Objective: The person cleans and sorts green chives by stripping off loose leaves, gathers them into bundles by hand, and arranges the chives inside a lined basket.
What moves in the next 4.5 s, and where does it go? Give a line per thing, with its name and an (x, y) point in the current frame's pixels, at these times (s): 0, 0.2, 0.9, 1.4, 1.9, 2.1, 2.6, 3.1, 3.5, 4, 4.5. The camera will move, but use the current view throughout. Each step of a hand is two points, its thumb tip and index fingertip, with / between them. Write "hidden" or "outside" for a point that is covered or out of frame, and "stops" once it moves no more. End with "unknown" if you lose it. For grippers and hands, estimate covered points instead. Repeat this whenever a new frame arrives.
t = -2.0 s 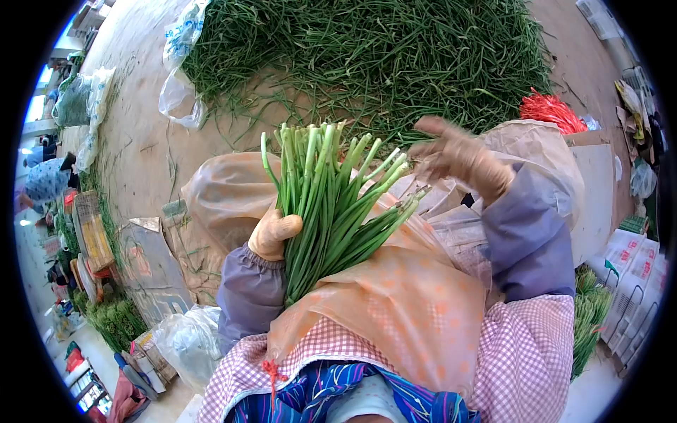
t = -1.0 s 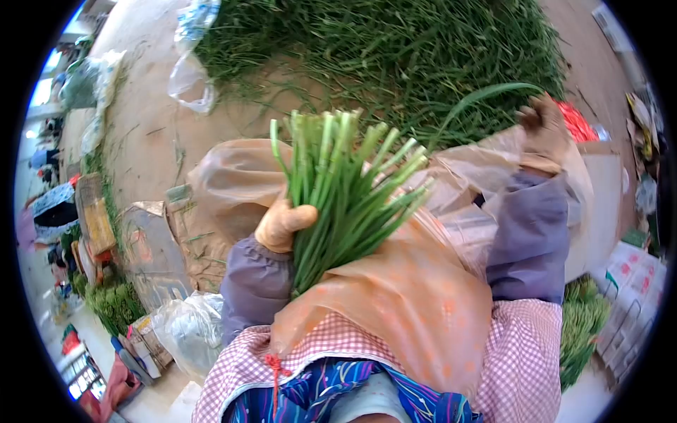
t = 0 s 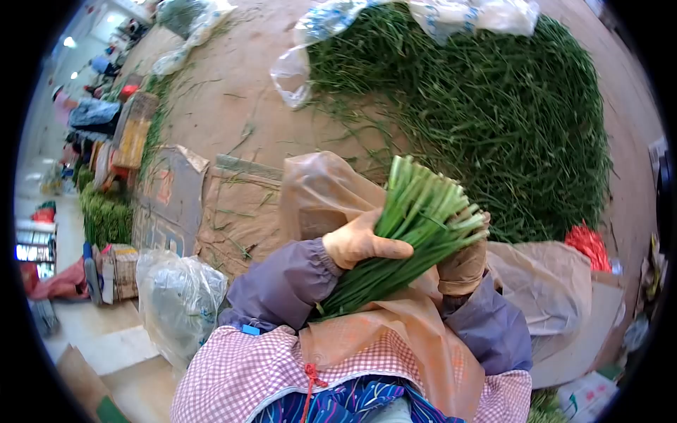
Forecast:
left hand: (412, 253)/(426, 217) (426, 257)/(423, 210) (409, 233)/(421, 230) (398, 225)/(414, 223) (394, 218)/(413, 221) (395, 216)/(413, 219) (394, 219)/(411, 214) (396, 222)/(408, 219) (397, 224)/(410, 223) (423, 259)/(421, 227) (407, 243)/(419, 225)
right hand: (457, 224)/(457, 204) (500, 214)/(466, 186) (475, 219)/(491, 191) (425, 223)/(432, 210) (552, 189)/(540, 180) (458, 219)/(453, 208) (443, 221)/(438, 227) (416, 195)/(414, 192) (565, 166)/(560, 157) (450, 220)/(453, 216) (451, 224)/(455, 207)

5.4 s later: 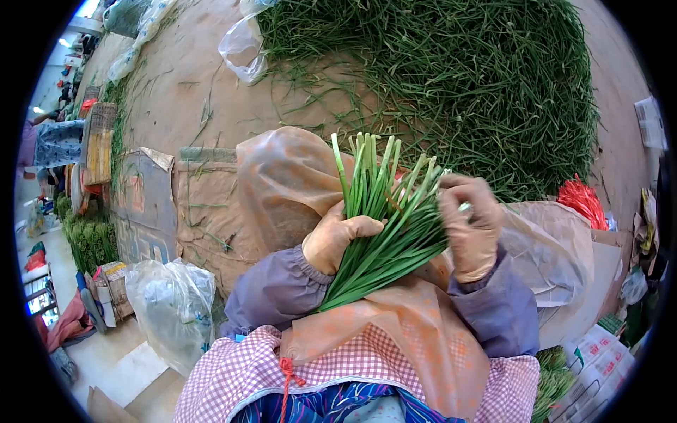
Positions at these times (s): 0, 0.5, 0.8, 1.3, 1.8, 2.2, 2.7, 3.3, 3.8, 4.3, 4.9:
bunch of green chives: (386, 227) (373, 225) (380, 223) (386, 226) (389, 224) (381, 228) (392, 228) (403, 226) (390, 261) (457, 241) (533, 186)
left hand: (375, 226)/(389, 205) (375, 232)/(386, 196) (378, 237)/(394, 202) (378, 226)/(392, 200) (374, 226)/(390, 204) (376, 227)/(394, 204) (378, 229)/(389, 205) (417, 255)/(405, 190) (436, 276)/(440, 236) (427, 271)/(450, 233) (464, 215)/(478, 193)
right hand: (446, 198)/(450, 196) (391, 212)/(390, 208) (425, 220)/(418, 226) (513, 156)/(523, 130) (457, 167)/(460, 165) (461, 206)/(460, 185) (573, 150)/(567, 147) (488, 192)/(449, 162) (471, 209)/(434, 127) (585, 152)/(574, 106) (628, 187)/(629, 179)

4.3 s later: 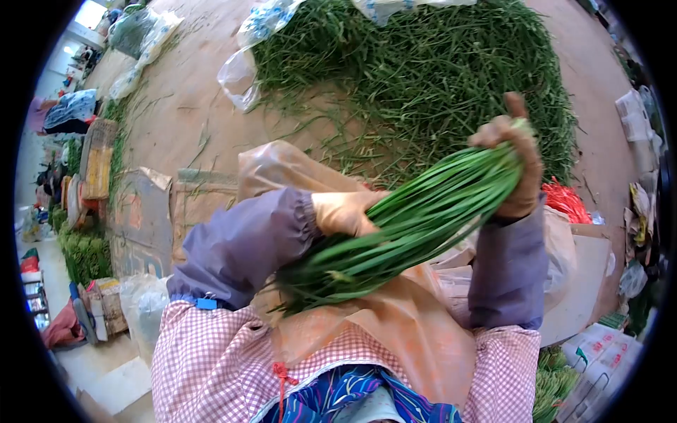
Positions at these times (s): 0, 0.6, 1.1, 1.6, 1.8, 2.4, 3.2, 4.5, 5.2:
bunch of green chives: (413, 220) (499, 185) (492, 179) (491, 176) (491, 174) (484, 178) (489, 171) (484, 171) (532, 168)
left hand: (390, 247)/(415, 223) (415, 197)/(426, 178) (381, 198)/(382, 191) (410, 165)/(412, 153) (441, 193)/(431, 174) (401, 132)/(403, 144) (466, 270)/(465, 242) (447, 180)/(437, 177) (457, 210)/(442, 216)
right hand: (515, 129)/(505, 96) (594, 167)/(595, 160) (589, 174)/(587, 174) (586, 174)/(582, 175) (583, 173)/(578, 173) (577, 169)/(572, 170) (574, 168)/(571, 171) (577, 170)/(574, 170) (599, 157)/(600, 154)

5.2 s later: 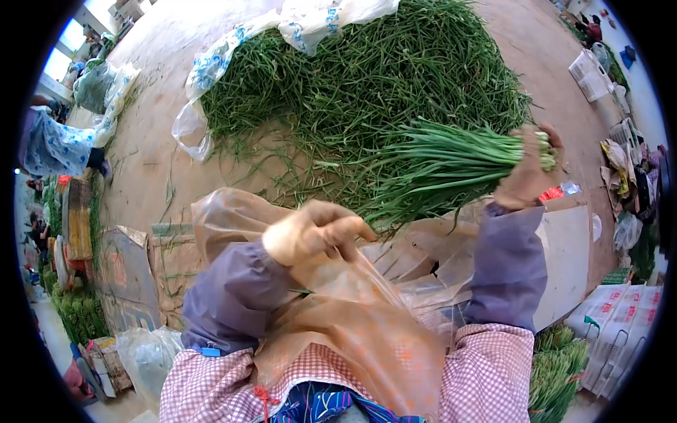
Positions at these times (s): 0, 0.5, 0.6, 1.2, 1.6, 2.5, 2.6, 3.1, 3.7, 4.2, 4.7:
bunch of green chives: (460, 164) (342, 200) (342, 182) (321, 182) (324, 192) (324, 203) (328, 203) (312, 195) (299, 174) (342, 185) (352, 181)
left hand: (361, 229)/(365, 235) (316, 262)/(352, 254) (322, 275)/(357, 261) (317, 283)/(346, 248) (316, 292)/(353, 243) (318, 277)/(353, 236) (322, 276)/(356, 238) (323, 245)/(341, 217) (329, 228)/(330, 207) (351, 259)/(355, 244) (353, 268)/(355, 250)
right hand: (535, 128)/(537, 125) (300, 314)/(287, 308) (295, 314)/(287, 309) (373, 232)/(376, 208) (462, 154)/(460, 143) (398, 194)/(393, 182) (380, 200)/(376, 188) (378, 221)/(382, 209) (386, 207)/(385, 172) (405, 162)/(406, 159) (361, 209)/(365, 204)

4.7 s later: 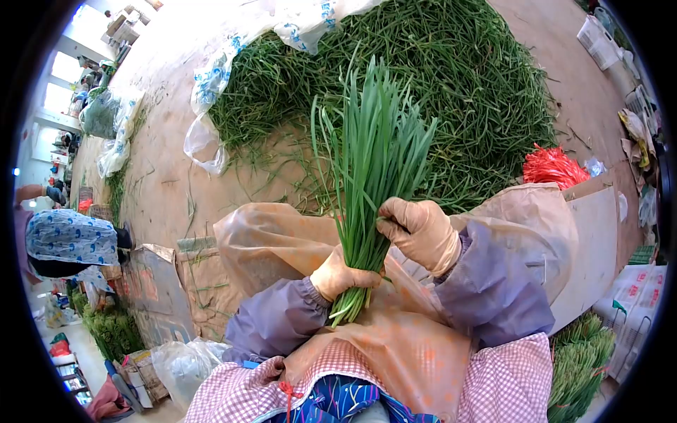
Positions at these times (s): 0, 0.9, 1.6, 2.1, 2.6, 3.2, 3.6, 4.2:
bunch of green chives: (370, 190) (322, 162) (378, 148) (383, 150) (398, 152) (406, 156) (427, 154) (514, 190)
red plastic tie: hidden hidden hidden hidden (587, 169) (582, 166) (610, 227) (628, 265)
left hand: (379, 282)/(379, 262) (326, 188)/(336, 188) (380, 202)/(381, 193) (387, 210)/(385, 199) (397, 211)/(397, 204) (405, 218)/(405, 209) (417, 217)/(419, 206) (494, 272)/(504, 237)
right hand: (382, 222)/(385, 217) (562, 152)/(562, 149) (571, 156)/(570, 158) (563, 166)/(565, 168) (595, 169)/(591, 172) (584, 170)/(581, 174) (636, 255)/(632, 251) (561, 259)/(584, 229)

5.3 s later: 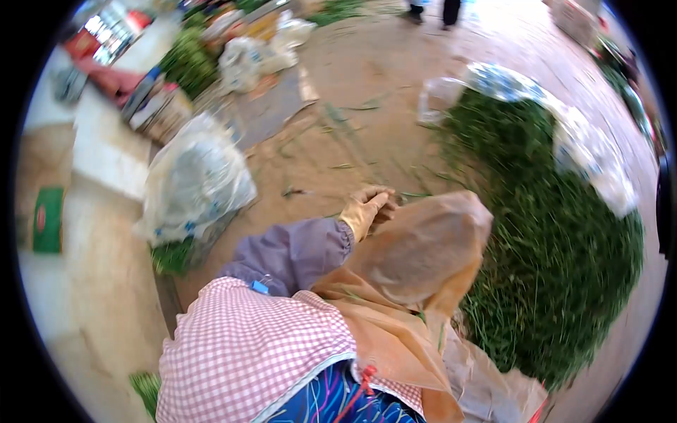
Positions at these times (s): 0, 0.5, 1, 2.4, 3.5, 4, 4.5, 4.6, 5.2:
white plastic bag with blue print: (198, 182) (191, 178) (212, 125) (578, 141) (593, 167) stops
small knife: (296, 191) (296, 191) hidden (298, 194) (260, 288) (256, 281) hidden hidden hidden
left hand: (386, 195)/(391, 193) (202, 205)/(212, 212) (299, 140)/(297, 136) (291, 207)/(290, 202) (277, 298)/(268, 304) (327, 186)/(316, 179) (230, 192)/(222, 181) (225, 197)/(218, 186) (213, 190)/(207, 179)
right hand: (522, 416)/(536, 414) (536, 234)/(541, 216) (322, 118)/(329, 120) (594, 133)/(599, 144) (468, 233)/(468, 234) (502, 257)/(503, 256) (481, 285)/(483, 284) (481, 285)/(482, 283) (459, 270)/(461, 269)

